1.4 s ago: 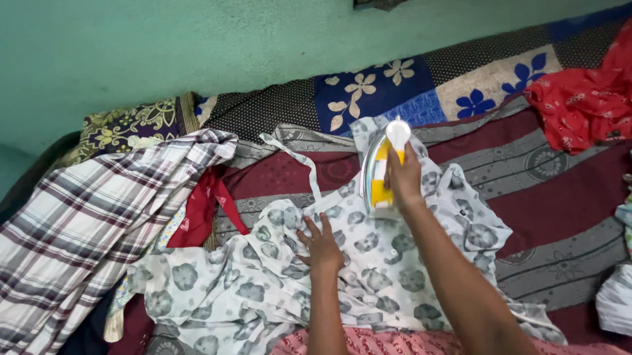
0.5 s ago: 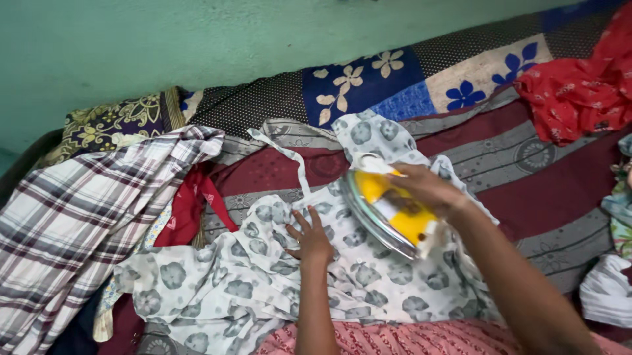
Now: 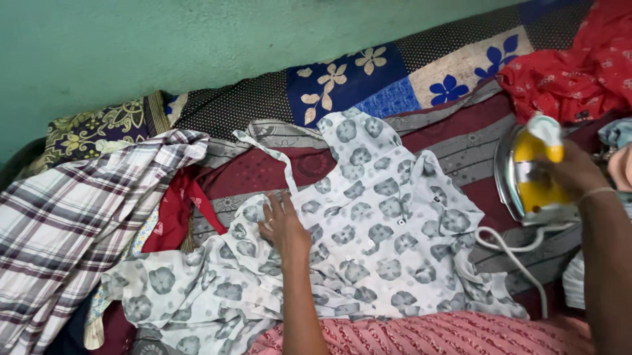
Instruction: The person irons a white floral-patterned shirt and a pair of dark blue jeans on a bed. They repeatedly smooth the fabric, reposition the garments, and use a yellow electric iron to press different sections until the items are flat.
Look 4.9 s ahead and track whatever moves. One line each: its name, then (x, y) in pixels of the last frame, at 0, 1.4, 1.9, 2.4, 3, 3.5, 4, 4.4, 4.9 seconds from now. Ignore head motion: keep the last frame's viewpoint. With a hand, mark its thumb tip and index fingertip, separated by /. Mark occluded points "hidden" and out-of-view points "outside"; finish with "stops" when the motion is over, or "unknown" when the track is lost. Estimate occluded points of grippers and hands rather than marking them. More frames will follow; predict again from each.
yellow electric iron: (533, 173) (587, 218) (587, 218) (587, 218) (587, 218) (566, 190) (557, 259) (440, 224) (427, 256)
white floral-patterned shirt: (331, 242) (321, 84) (316, 192) (311, 191) (319, 202) (321, 200) (315, 200) (304, 197) (308, 195)
left hand: (298, 230)/(283, 193) (137, 156)/(128, 144) (274, 274)/(269, 249) (314, 262)/(316, 254) (357, 306)/(370, 293) (370, 273)/(381, 252) (426, 308)/(439, 286) (353, 248)/(344, 234) (341, 240)/(322, 205)
right hand: (534, 158)/(534, 152) outside (452, 204)/(463, 188) (467, 212)/(466, 205) (522, 200)/(527, 187) (539, 151)/(540, 157) (517, 194)/(509, 196) (444, 176)/(443, 185) (424, 218)/(423, 222)

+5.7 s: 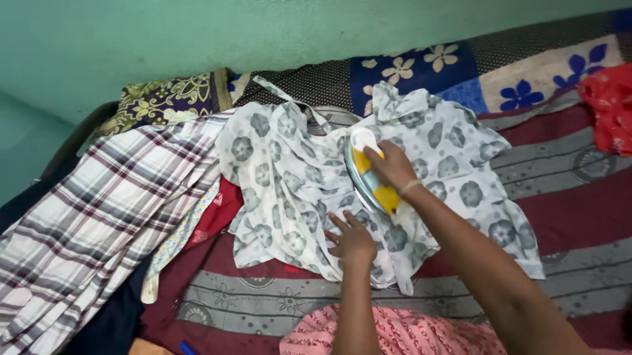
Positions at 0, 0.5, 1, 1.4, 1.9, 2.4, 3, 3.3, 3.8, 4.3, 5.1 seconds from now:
yellow electric iron: (370, 176) (404, 218) (439, 147) (481, 174) (560, 201) (583, 215) stops
white floral-patterned shirt: (355, 192) (346, 188) (349, 187) (356, 187) (347, 188) (349, 187) (340, 190) (332, 192) (331, 213) (333, 221) (331, 201)
left hand: (366, 237)/(343, 211) (361, 222)/(350, 191) (368, 242)/(361, 201) (370, 242)/(362, 202) (374, 238)/(371, 202) (390, 227)/(386, 201) (398, 218)/(391, 200) (395, 215)/(384, 199) (398, 247)/(351, 224) (402, 263)/(404, 254) (367, 247)/(346, 224)
right hand: (366, 150)/(373, 147) (393, 195)/(403, 186) (443, 126)/(455, 128) (483, 153)/(499, 147) (558, 173)/(577, 160) (478, 149)/(492, 126) (450, 192)/(446, 167) (411, 262)/(397, 241) (449, 291)/(427, 277) (450, 290)/(448, 279) (462, 253)/(463, 246)

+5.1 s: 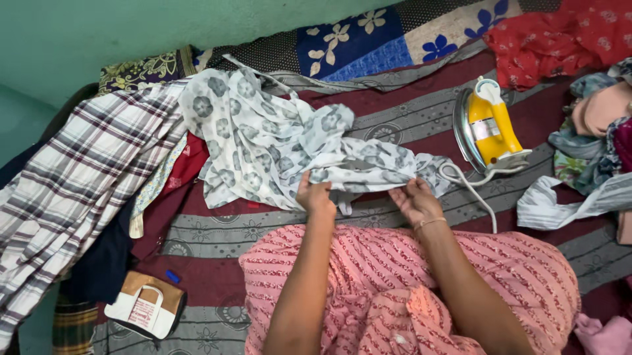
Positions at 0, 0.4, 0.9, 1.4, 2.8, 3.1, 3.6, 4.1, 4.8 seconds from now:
white floral-patterned shirt: (296, 148) (297, 147) (296, 149) (296, 149) outside (294, 107) (293, 118) (299, 111) (297, 107)
left hand: (328, 184)/(311, 169) (366, 189)/(360, 171) (384, 187)/(388, 182) (356, 185)/(357, 172) outside (324, 172)/(324, 150) (320, 177)/(309, 171) (310, 168)/(303, 165) (342, 157)/(339, 152)
right hand: (408, 182)/(409, 177) (400, 175)/(403, 164) (402, 186)/(400, 165) (425, 190)/(430, 176) outside (393, 146)/(390, 132) (369, 148)/(376, 137) (399, 132)/(402, 130) (361, 156)/(362, 152)

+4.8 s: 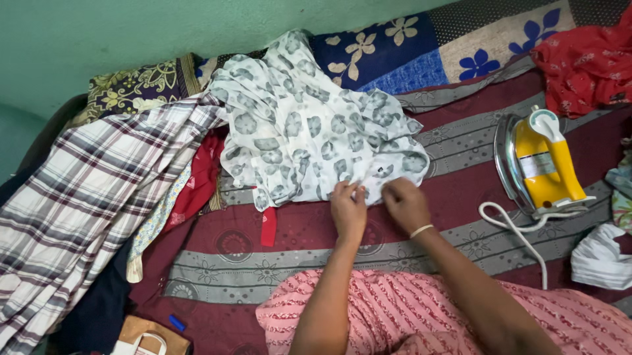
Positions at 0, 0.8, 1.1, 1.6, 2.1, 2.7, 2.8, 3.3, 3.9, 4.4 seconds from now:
yellow electric iron: (539, 166) (539, 166) (539, 166) (539, 166) (539, 166) (496, 178) (468, 181) (393, 179) (401, 174) (476, 168)
left hand: (362, 191)/(358, 184) (335, 187)/(327, 190) (339, 201)/(341, 190) (339, 198)/(336, 188) (347, 198)/(345, 188) (346, 197)/(349, 185) (344, 196)/(348, 184) (345, 191)/(344, 180) (339, 180)/(334, 171) (345, 184)/(341, 175)
right hand: (384, 192)/(385, 186) (423, 164)/(425, 157) (433, 171)/(436, 165) (424, 154)/(424, 153) (481, 151)/(504, 142) (519, 140)/(506, 154) (501, 148)/(479, 160) (414, 161)/(406, 164) (415, 153)/(415, 155) (490, 142)/(501, 140)

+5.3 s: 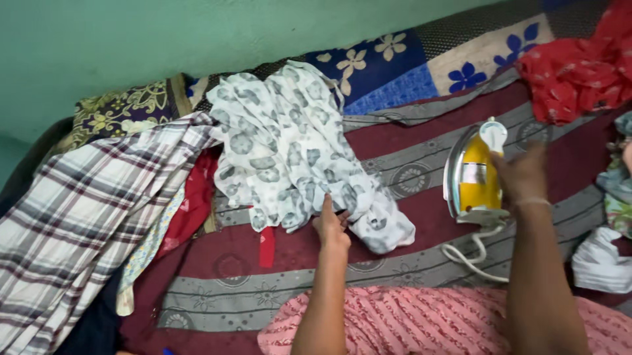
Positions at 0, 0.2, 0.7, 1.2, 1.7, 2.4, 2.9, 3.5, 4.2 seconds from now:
yellow electric iron: (476, 175) (472, 177) (548, 192) (589, 193) stops
white floral-patterned shirt: (301, 158) (297, 159) (301, 160) (300, 162) (360, 180) (388, 194) (400, 211) (518, 218) (542, 205)
left hand: (330, 196)/(335, 202) (336, 200)/(338, 206) (316, 187)/(318, 187) (305, 192)/(295, 185) (301, 208)/(277, 204) (369, 205)/(367, 195) (367, 196)/(367, 195) (306, 132)/(287, 83) (276, 122)/(255, 103)
right hand: (490, 155)/(527, 135) (476, 154)/(501, 137) (549, 135)/(565, 129) (332, 132)/(332, 134) (494, 148)/(506, 128) (490, 227)/(481, 213) (553, 207)/(547, 190) outside outside

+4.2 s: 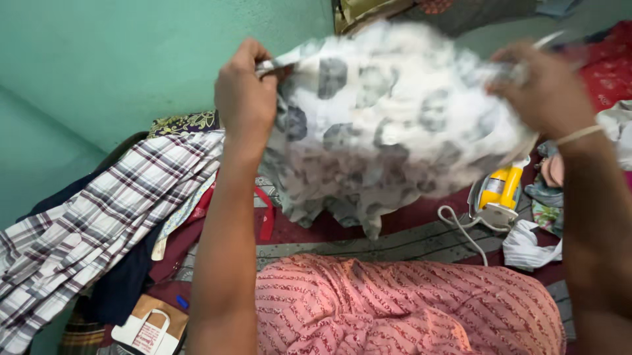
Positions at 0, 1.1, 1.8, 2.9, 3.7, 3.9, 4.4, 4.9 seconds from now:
white floral-patterned shirt: (385, 123) hidden (383, 147) (359, 167) (362, 167) (365, 170) (360, 164) (366, 164)

